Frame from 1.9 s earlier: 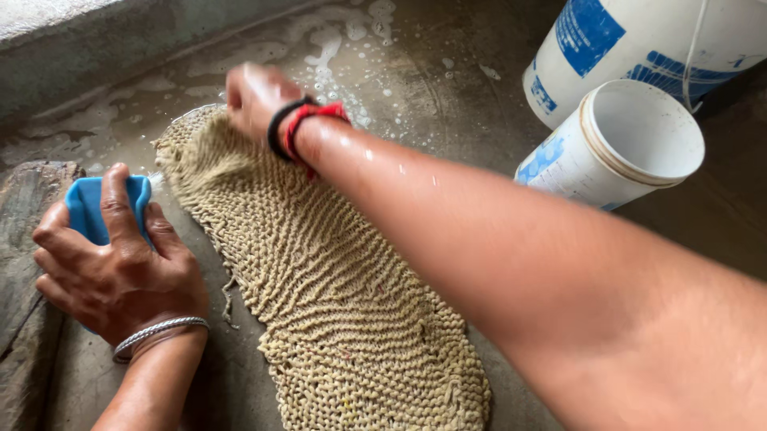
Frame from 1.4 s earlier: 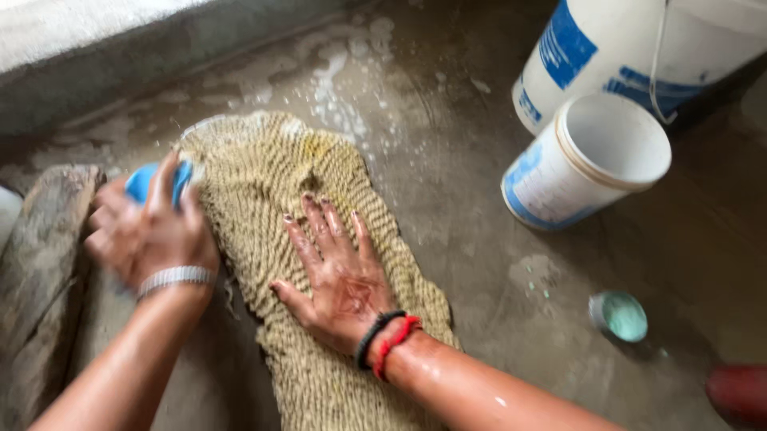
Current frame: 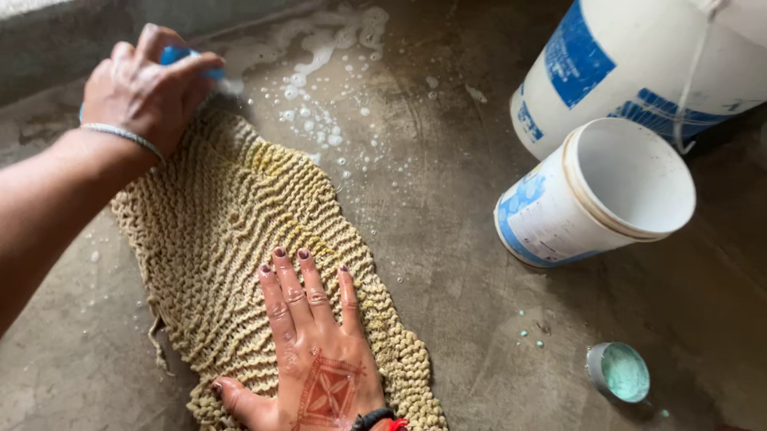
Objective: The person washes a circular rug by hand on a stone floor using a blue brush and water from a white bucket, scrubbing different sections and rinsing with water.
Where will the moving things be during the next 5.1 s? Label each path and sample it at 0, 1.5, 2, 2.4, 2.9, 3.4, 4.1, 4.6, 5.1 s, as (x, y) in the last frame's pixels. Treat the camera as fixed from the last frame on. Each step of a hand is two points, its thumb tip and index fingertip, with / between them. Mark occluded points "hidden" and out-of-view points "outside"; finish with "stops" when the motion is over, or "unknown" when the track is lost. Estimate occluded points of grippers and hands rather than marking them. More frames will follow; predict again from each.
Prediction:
beige knitted circular rug: (264, 287) (271, 316) (290, 360) (277, 325) (285, 323) (282, 319) (279, 310) stops
blue scrub brush: (162, 78) (191, 105) (206, 173) (140, 112) (153, 134) (257, 188) (109, 109) (102, 108) (74, 112)
left hand: (213, 88)/(217, 72) (237, 99)/(248, 81) (258, 170)/(257, 166) (191, 100)/(191, 89) (213, 160)/(205, 119) (266, 166)/(289, 141) (151, 100)/(165, 85) (148, 101)/(152, 77) (125, 103)/(132, 78)
right hand: (224, 386)/(277, 270) (239, 369)/(325, 268) (261, 288)/(303, 214) (258, 291)/(302, 210) (261, 293)/(300, 212) (256, 295)/(305, 213) (254, 292)/(314, 207) (247, 292)/(310, 205) (251, 283)/(320, 199)

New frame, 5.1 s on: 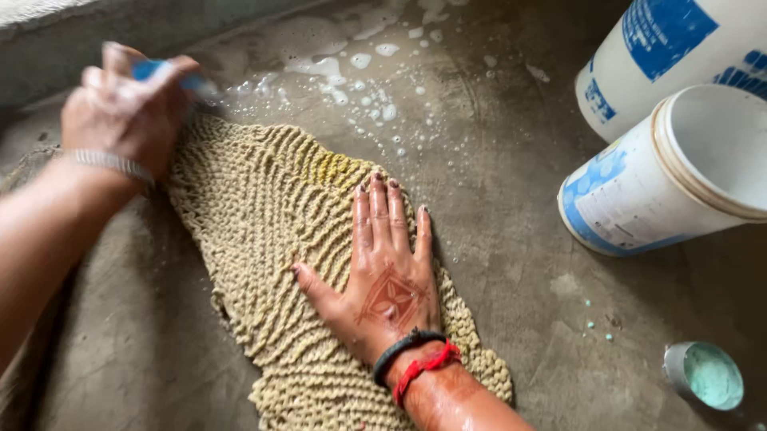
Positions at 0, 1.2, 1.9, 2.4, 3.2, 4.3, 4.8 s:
beige knitted circular rug: (321, 293) (312, 298) (315, 286) (316, 290) (319, 239) (323, 246) (316, 236)
blue scrub brush: (146, 96) (341, 188) (168, 67) (136, 61) (294, 218) (270, 191) (312, 238)
left hand: (190, 88)/(197, 64) (333, 159)/(363, 138) (205, 68)/(229, 42) (203, 54)/(191, 29) (322, 220)/(359, 191) (309, 300)/(342, 250) (326, 247)/(384, 244)
right hand: (301, 264)/(369, 184) (314, 281)/(373, 202) (315, 285)/(380, 201) (315, 284)/(382, 196) (300, 321)/(356, 235) (285, 337)/(358, 242) (284, 337)/(325, 249)

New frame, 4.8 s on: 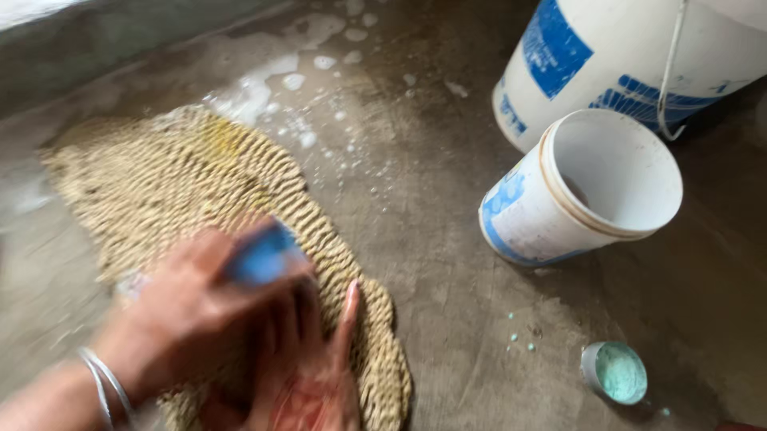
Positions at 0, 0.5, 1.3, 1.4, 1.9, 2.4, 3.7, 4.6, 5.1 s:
beige knitted circular rug: (240, 263) (237, 261) (244, 273) (245, 276) (240, 282) (241, 285) (228, 291) (225, 273) (237, 290)
blue scrub brush: (234, 266) (258, 219) (151, 103) (162, 93) (171, 80) (140, 96) (239, 239) (243, 216) (208, 182)
left hand: (252, 272)/(308, 265) (280, 221)/(315, 185) (210, 102)/(201, 76) (219, 88)/(215, 67) (229, 78)/(231, 54) (183, 91)/(193, 62) (270, 224)/(292, 210) (256, 196)/(234, 149) (235, 153)/(238, 128)
right hand: (212, 369)/(246, 276) (256, 290)/(292, 226) (248, 336)/(292, 259) (249, 333)/(283, 259) (232, 360)/(278, 272) (233, 371)/(281, 276) (217, 379)/(277, 261) (214, 358)/(272, 256) (213, 357)/(281, 258)

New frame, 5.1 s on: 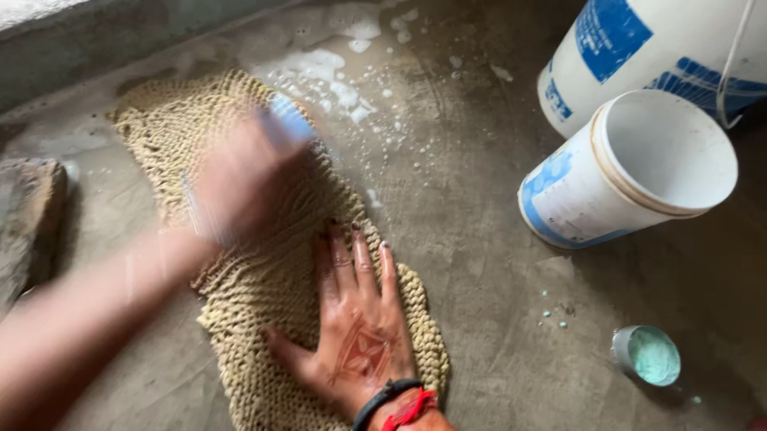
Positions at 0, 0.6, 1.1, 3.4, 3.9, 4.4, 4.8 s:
beige knitted circular rug: (285, 263) (287, 251) (288, 194) (294, 232) (306, 234) (263, 281) (271, 322)
blue scrub brush: (254, 156) (232, 163) (250, 135) (330, 276) (315, 292) (300, 308) (282, 218)
left hand: (281, 127)/(285, 102) (277, 171)/(280, 142) (289, 137)/(255, 128) (354, 263)/(391, 249) unknown
right hand: (262, 327)/(329, 234) (270, 303)/(304, 210) (282, 328)/(318, 260) (264, 389)/(300, 280) (266, 409)/(306, 281) outside/(366, 356) outside/(363, 354)

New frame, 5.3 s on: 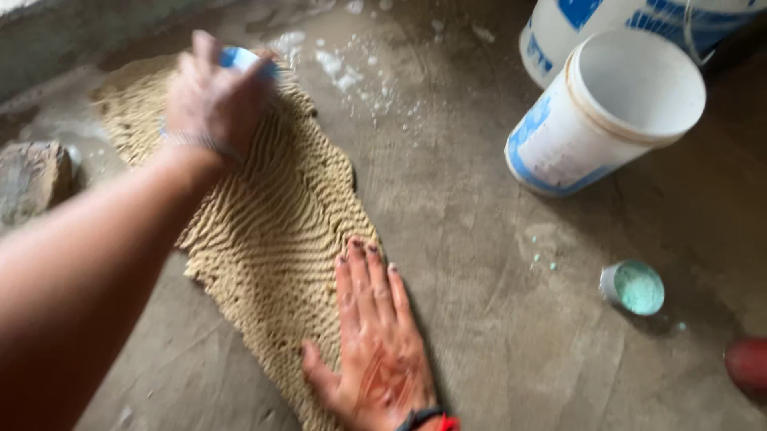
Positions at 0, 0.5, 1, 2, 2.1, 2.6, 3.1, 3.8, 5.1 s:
beige knitted circular rug: (270, 227) (261, 210) (262, 200) (268, 218) (272, 211) (270, 216) (304, 235) (291, 212) (269, 195)
blue scrub brush: (225, 84) (223, 25) (198, 43) hidden hidden hidden hidden hidden hidden
left hand: (268, 85)/(279, 68) (275, 56)/(281, 42) (236, 84)/(254, 52) (324, 207)/(321, 153) (329, 206)/(314, 147) (355, 333)/(355, 271) (199, 271)/(153, 242) (347, 233)/(340, 170) (147, 194)/(141, 178)
right hand: (309, 346)/(348, 257) (310, 341)/(348, 253) (313, 340)/(350, 254) (346, 146)/(337, 138) (304, 128)/(287, 130) (311, 208)/(310, 155) (371, 259)/(401, 233) (373, 208)/(392, 219) (474, 134)/(487, 117)

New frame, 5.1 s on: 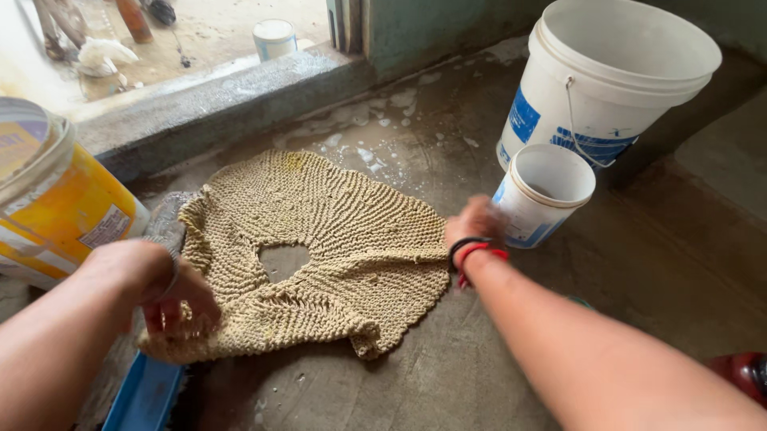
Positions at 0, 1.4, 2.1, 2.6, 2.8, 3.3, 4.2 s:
beige knitted circular rug: (306, 257) (335, 216) (335, 229) (335, 230) (337, 229) (347, 258) (354, 267)
left hand: (218, 254)/(213, 243) (337, 204)/(324, 171) (308, 273)/(310, 252) (242, 299)/(236, 259) (272, 300)/(288, 278) (328, 256)/(320, 227) (273, 263)/(272, 232)
right hand: (458, 215)/(467, 204) (378, 186)/(389, 155) (385, 352)/(368, 293) (408, 293)/(397, 275) (437, 271)/(424, 268) (390, 259)/(399, 238) (419, 256)/(416, 232)

